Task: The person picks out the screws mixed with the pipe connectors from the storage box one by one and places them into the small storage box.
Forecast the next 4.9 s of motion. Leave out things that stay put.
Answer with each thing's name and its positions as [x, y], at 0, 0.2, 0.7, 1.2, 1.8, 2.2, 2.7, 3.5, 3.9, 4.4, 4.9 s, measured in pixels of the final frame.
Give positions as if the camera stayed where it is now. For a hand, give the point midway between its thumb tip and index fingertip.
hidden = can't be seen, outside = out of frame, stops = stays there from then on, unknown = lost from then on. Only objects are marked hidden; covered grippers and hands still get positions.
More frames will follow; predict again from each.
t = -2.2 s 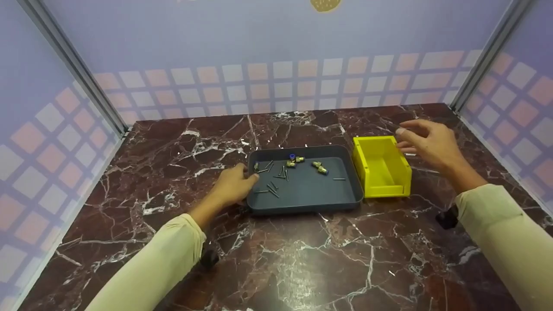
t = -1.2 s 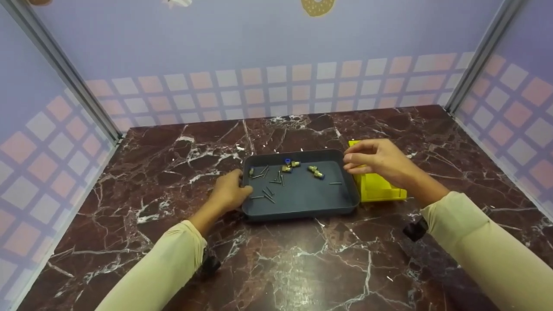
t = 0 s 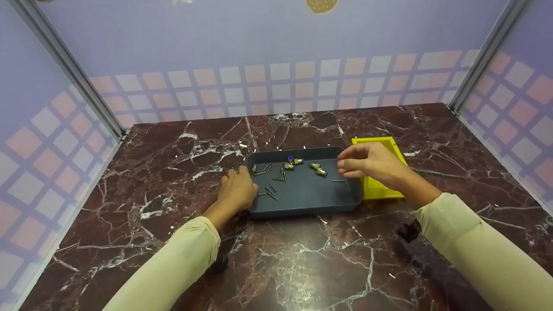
small metal screw: [338, 181] [338, 181] [338, 181] [338, 181] hidden hidden hidden [331, 168] [350, 148] [369, 144] [378, 146]
right hand: [335, 158] [330, 160] [318, 163] [324, 164] [329, 171] [335, 175] [328, 183] [329, 166] [348, 147] [367, 144] [372, 145]

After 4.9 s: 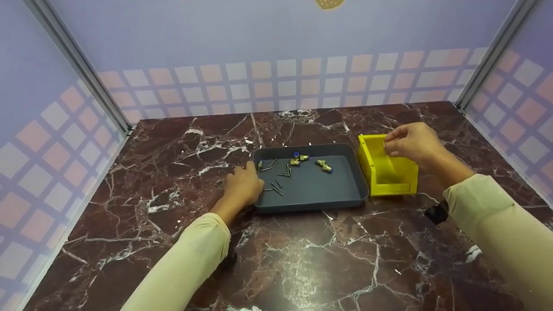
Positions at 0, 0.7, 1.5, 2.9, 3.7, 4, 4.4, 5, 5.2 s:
right hand: [379, 142] [381, 146] [377, 143] [307, 168] [298, 159] [295, 160] [290, 164] [292, 170] [293, 170]

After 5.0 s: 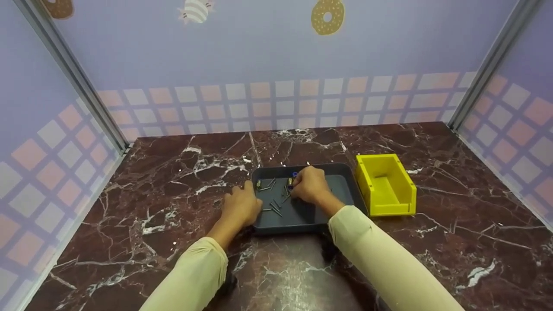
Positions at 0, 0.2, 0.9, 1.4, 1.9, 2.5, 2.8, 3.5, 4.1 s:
small metal screw: [289, 193] [289, 193] hidden hidden [326, 178] [351, 168] [364, 163] [389, 165] [392, 169]
right hand: [290, 189] [291, 190] [298, 189] [308, 186] [323, 174] [348, 162] [360, 159] [384, 159] [385, 162]

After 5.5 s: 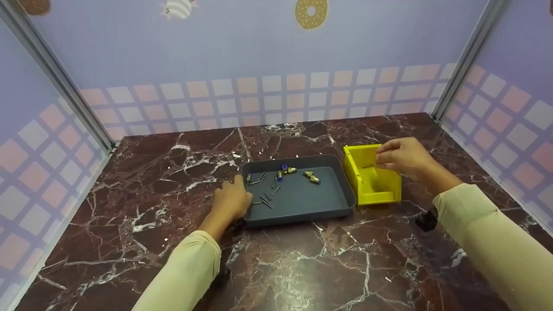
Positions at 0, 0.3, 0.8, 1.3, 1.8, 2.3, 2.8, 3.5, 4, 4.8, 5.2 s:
small metal screw: [267, 197] [267, 197] [267, 197] [267, 197] [267, 197] [267, 200] [268, 198] [272, 195] [275, 192] [316, 168] [340, 159]
right hand: [370, 153] [362, 151] [322, 156] [293, 172] [271, 186] [264, 196] [266, 198] [269, 195] [277, 190] [313, 166] [338, 156]

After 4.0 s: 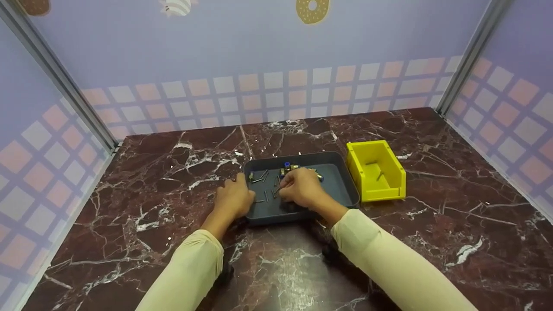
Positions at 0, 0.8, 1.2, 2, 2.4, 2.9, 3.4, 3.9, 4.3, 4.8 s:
small metal screw: [278, 190] [319, 165] [344, 155] [369, 147] [378, 145] [385, 146] [387, 147] [368, 173] stops
right hand: [280, 188] [316, 164] [341, 153] [365, 145] [375, 143] [381, 144] [383, 144] [383, 145] [382, 145] [373, 143]

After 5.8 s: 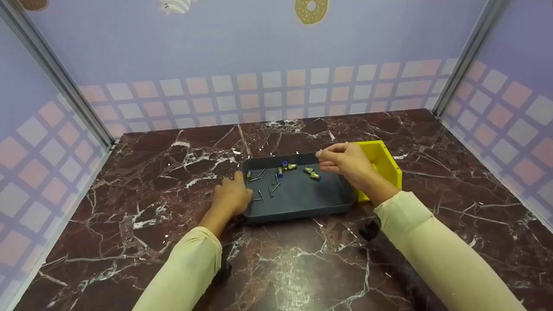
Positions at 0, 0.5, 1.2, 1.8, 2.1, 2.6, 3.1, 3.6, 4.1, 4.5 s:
small metal screw: [270, 193] [270, 193] [270, 193] [270, 193] [270, 193] [270, 193] [270, 193] [275, 188] [280, 184] [283, 182]
right hand: [314, 150] [292, 164] [276, 176] [267, 183] [265, 188] [268, 187] [270, 184] [274, 182] [276, 176] [279, 174]

